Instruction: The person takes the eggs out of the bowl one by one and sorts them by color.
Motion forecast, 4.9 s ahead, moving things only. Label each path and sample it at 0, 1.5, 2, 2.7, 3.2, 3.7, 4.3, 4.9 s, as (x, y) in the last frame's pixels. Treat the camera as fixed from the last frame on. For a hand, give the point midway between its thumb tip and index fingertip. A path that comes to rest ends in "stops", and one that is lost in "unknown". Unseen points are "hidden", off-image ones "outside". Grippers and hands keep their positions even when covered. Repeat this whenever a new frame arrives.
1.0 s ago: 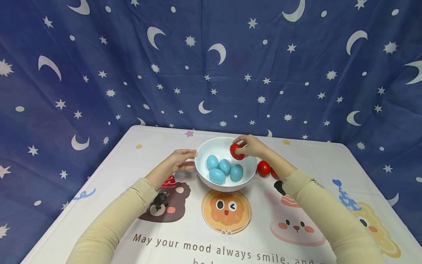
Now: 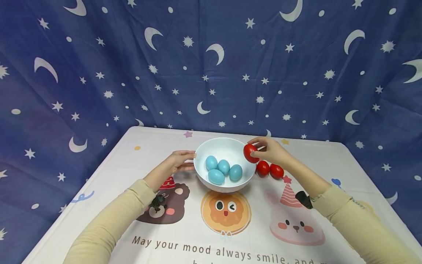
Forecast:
red egg: (251, 153) (290, 166) (292, 168) (290, 172) stops
right hand: (249, 150) (288, 162) (290, 164) (289, 169) (288, 168) (289, 164) (280, 147) (233, 158)

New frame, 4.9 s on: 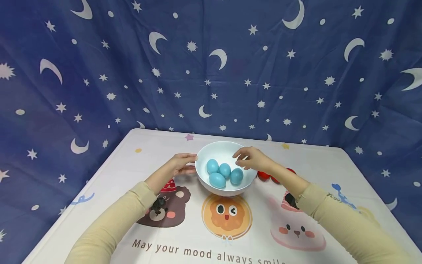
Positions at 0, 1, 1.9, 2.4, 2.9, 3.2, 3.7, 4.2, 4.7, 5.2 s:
light blue egg: (217, 180) (216, 181) (223, 174) (244, 168) (263, 172) (265, 177) (262, 185) (257, 188) stops
right hand: (235, 161) (211, 179) (218, 173) (241, 164) (260, 166) (262, 173) (258, 181) (254, 183) stops

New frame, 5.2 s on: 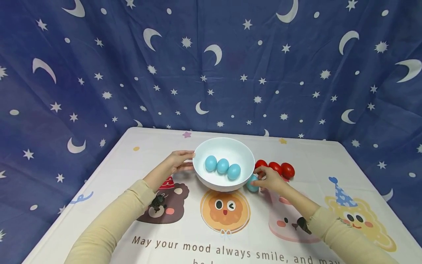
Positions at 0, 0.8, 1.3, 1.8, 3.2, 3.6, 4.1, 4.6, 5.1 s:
light blue egg: (233, 172) (233, 172) (233, 172) (233, 172) (233, 169) (234, 166) (237, 162) (239, 161) (248, 162)
right hand: (251, 178) (249, 158) (233, 162) (230, 165) (230, 167) (231, 164) (234, 160) (236, 159) (246, 161)

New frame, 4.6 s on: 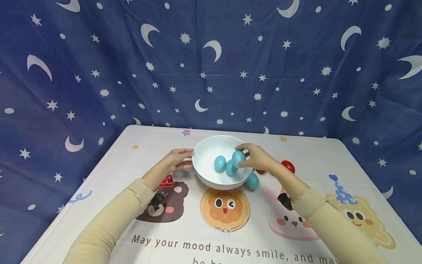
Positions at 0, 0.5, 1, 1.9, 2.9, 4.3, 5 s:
light blue egg: (239, 159) (248, 160) (262, 168) (266, 177) (266, 183) stops
right hand: (236, 158) (246, 159) (260, 166) (263, 175) (262, 181) (264, 168) (250, 158)

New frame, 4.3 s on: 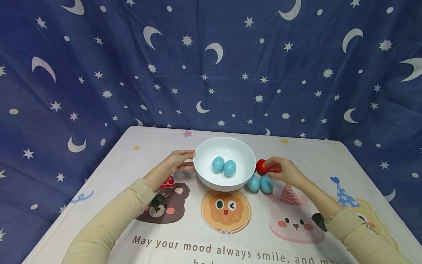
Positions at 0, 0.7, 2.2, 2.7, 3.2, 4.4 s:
right hand: (265, 170) (251, 160) (227, 164) (226, 165) (227, 165) (230, 160)

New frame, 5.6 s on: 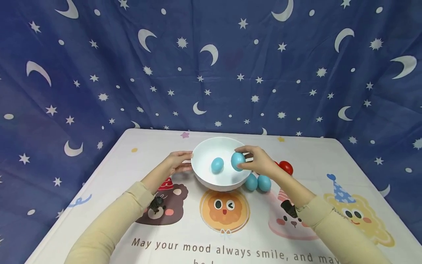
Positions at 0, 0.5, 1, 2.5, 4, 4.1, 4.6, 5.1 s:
light blue egg: (238, 161) (255, 165) (268, 167) (279, 182) stops
right hand: (237, 158) (253, 164) (266, 165) (276, 181) (274, 177) (274, 175) (269, 168) (262, 162)

